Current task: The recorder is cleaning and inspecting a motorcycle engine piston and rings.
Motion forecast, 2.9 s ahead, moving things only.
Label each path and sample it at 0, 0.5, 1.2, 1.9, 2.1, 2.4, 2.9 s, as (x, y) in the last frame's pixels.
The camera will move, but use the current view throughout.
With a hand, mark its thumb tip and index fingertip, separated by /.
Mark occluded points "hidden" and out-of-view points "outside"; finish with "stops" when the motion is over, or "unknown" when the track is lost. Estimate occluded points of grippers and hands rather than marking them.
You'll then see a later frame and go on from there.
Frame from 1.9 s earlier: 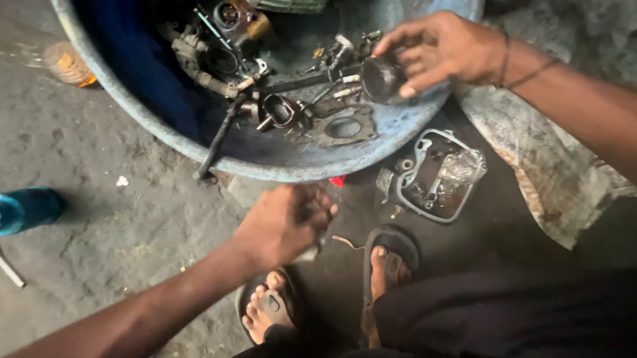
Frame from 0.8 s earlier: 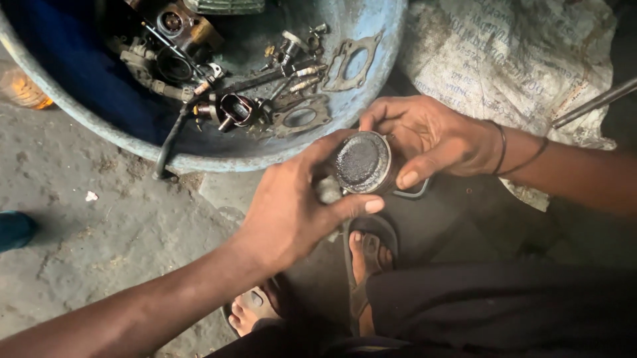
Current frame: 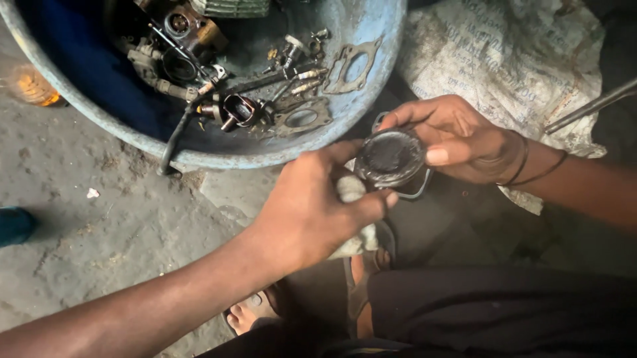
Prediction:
metal piston with wrist pin: (390, 159) (387, 144) (398, 137) (384, 144) (384, 145) (384, 143) (388, 160)
off-white cloth rag: (354, 219) (363, 211) (357, 219) (357, 201) (358, 200) (362, 204) (351, 220)
left hand: (389, 202)/(377, 159) (410, 206)/(384, 140) (396, 168)/(383, 124) (394, 171)/(359, 136) (391, 169)/(355, 136) (396, 156)/(375, 164) (392, 176)/(374, 190)
right hand: (435, 162)/(380, 136) (416, 172)/(374, 117) (426, 165)/(390, 98) (424, 167)/(392, 110) (423, 167)/(394, 112) (436, 151)/(394, 107) (439, 176)/(430, 109)

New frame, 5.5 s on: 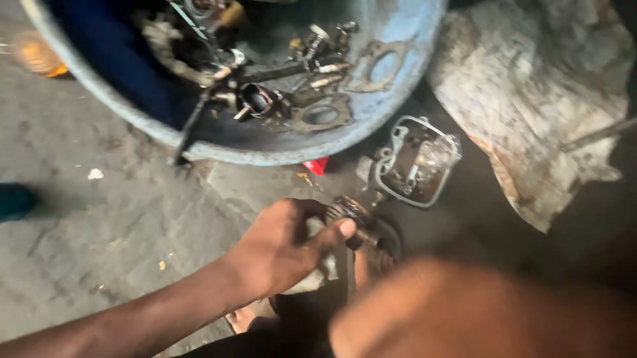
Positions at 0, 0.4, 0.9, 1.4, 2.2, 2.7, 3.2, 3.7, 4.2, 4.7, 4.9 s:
metal piston with wrist pin: (350, 219) (344, 237) (350, 193) (381, 203) (391, 225) (396, 240) (416, 303) (418, 318) (395, 306) (408, 318) (409, 332)
off-white cloth rag: (317, 266) (312, 280) (314, 246) (333, 240) (345, 236) (346, 249) (341, 307) (344, 319) (320, 301) (330, 308) (333, 316)
thin metal pick: hidden hidden hidden hidden hidden hidden hidden (458, 287) (472, 251) (452, 291) (454, 303)
left hand: (354, 227)/(328, 225) (347, 253)/(325, 216) (353, 210)/(334, 196) (384, 231)/(350, 195) (386, 277)/(378, 186) (383, 297)/(380, 200) outside/(436, 248) outside/(447, 276) (376, 353)/(423, 266) outside/(443, 284) outside/(432, 304)
right hand: outside/(397, 352) (332, 66)/(340, 61) (350, 134)/(332, 131) (432, 230)/(379, 163) (442, 250)/(405, 182) (447, 215)/(417, 195) (474, 278)/(460, 263) (476, 296)/(480, 282) (482, 254)/(498, 267) (467, 291)/(461, 283) (471, 303)/(477, 302)

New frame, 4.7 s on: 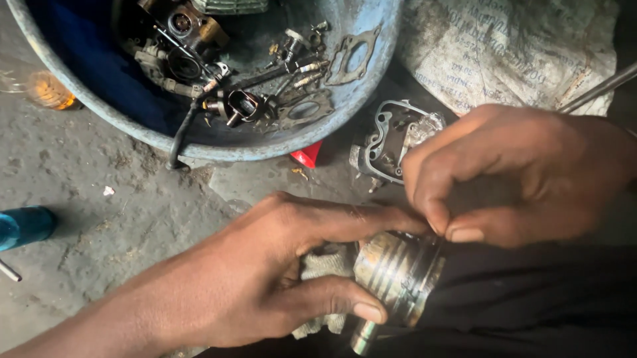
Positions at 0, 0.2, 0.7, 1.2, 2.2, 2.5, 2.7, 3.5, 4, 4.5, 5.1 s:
metal piston with wrist pin: (400, 273) (404, 288) (402, 283) (396, 275) (419, 307) (404, 273) (385, 184) (408, 230) (381, 204) (367, 184) (358, 166)
off-white cloth rag: (326, 273) (331, 281) (332, 279) (327, 275) (354, 294) (328, 273) (314, 261) (322, 308) (317, 215) (321, 200) (326, 186)
thin metal pick: (439, 245) (446, 258) hidden hidden hidden hidden hidden hidden hidden hidden hidden
left hand: (383, 318)/(430, 240) (383, 333)/(423, 261) (384, 324)/(416, 250) (397, 309)/(418, 247) (389, 347)/(419, 300) (377, 301)/(395, 231) (355, 207)/(360, 167) (382, 282)/(358, 206) (387, 267)/(376, 159) (375, 238)/(340, 136) (366, 215)/(325, 136)
right hand: (451, 242)/(448, 236) (461, 254)/(468, 254) (457, 253)/(455, 244) (476, 305)/(434, 261) (473, 349)/(465, 307) (492, 334)/(428, 246) (436, 263)/(399, 137) (465, 283)/(405, 176) (453, 257)/(446, 151) (418, 209)/(405, 169) (401, 189)/(395, 148)

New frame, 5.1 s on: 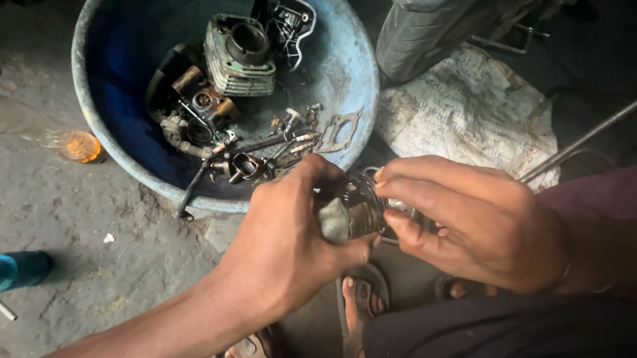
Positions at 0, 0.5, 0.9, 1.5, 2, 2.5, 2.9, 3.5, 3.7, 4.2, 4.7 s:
left hand: (364, 244)/(335, 184) (368, 252)/(345, 186) (371, 250)/(343, 189) (370, 254)/(343, 192) (371, 246)/(344, 173) (367, 244)/(357, 162) (367, 251)/(360, 170) (367, 250)/(354, 187) (365, 250)/(353, 191) (369, 256)/(357, 184) (358, 260)/(350, 192)
right hand: (391, 222)/(388, 191) (403, 230)/(383, 182) (399, 228)/(379, 181) (400, 237)/(373, 185) (393, 230)/(382, 147) (392, 213)/(408, 154) (392, 214)/(418, 166) (390, 219)/(417, 186) (382, 219)/(414, 185) (374, 230)/(401, 211) (375, 231)/(402, 210)

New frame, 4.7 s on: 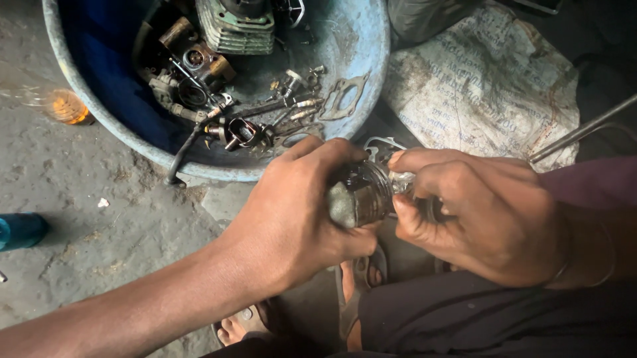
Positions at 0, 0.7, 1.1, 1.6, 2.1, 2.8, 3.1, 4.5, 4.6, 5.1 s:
metal piston with wrist pin: (365, 194) (372, 204) (397, 240) (423, 278) (407, 244) (389, 208) (381, 200) (375, 157) (375, 157) (374, 180)
off-white cloth rag: (341, 206) (330, 212) (352, 241) (372, 266) (357, 243) (344, 222) (347, 217) (338, 191) (342, 227) (318, 269)
thin metal pick: hidden hidden hidden hidden hidden hidden hidden (433, 169) (421, 169) hidden
left hand: (366, 242)/(359, 168) (382, 248)/(366, 161) (396, 289)/(398, 225) (422, 316)/(439, 254) (413, 288)/(423, 230) (403, 247)/(384, 180) (402, 237)/(381, 169) (396, 192)/(362, 114) (402, 182)/(362, 119) (382, 195)/(345, 162)
right hand: (387, 213)/(420, 190) (399, 205)/(395, 185) (438, 243)/(426, 225) (468, 279)/(461, 263) (453, 269)/(441, 230) (431, 265)/(418, 214) (415, 257)/(419, 209) (436, 179)/(448, 150) (439, 182)/(453, 157) (421, 197)/(449, 195)

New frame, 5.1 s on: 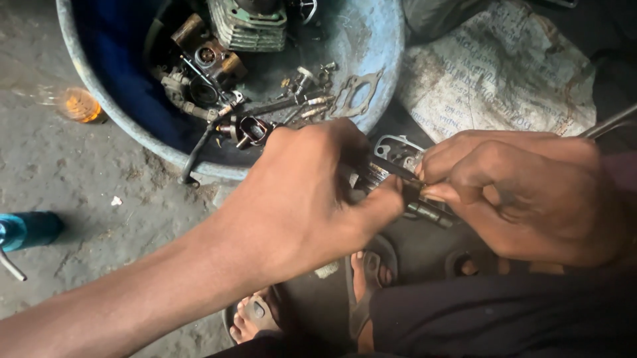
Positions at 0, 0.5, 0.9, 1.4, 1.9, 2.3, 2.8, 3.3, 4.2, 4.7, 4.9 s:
metal piston with wrist pin: (383, 179) (393, 186) (391, 190) (384, 177) (382, 180) (389, 187) (404, 188) (381, 175) (369, 161) (373, 170) (372, 175)
off-white cloth rag: (327, 270) (335, 277) (340, 282) (340, 272) (332, 261) (333, 269) (348, 279) (358, 188) (346, 187) (350, 195) (348, 199)
left hand: (393, 194)/(354, 161) (390, 194)/(363, 195) (419, 211)/(365, 158) (402, 214)/(372, 147) (398, 209)/(391, 162) (400, 223)/(407, 159) (423, 236)/(430, 153) (392, 223)/(362, 177) (385, 212)/(360, 140) (379, 223)/(357, 126) (381, 229)/(357, 143)
right hand: (432, 196)/(462, 194) (425, 192)/(460, 195) (441, 194)/(472, 192) (430, 173)/(454, 164) (442, 172)/(424, 146) (429, 189)/(427, 163) (449, 185)/(452, 157) (431, 179)/(416, 156) (401, 212)/(367, 115) (416, 207)/(376, 133) (418, 208)/(378, 134)

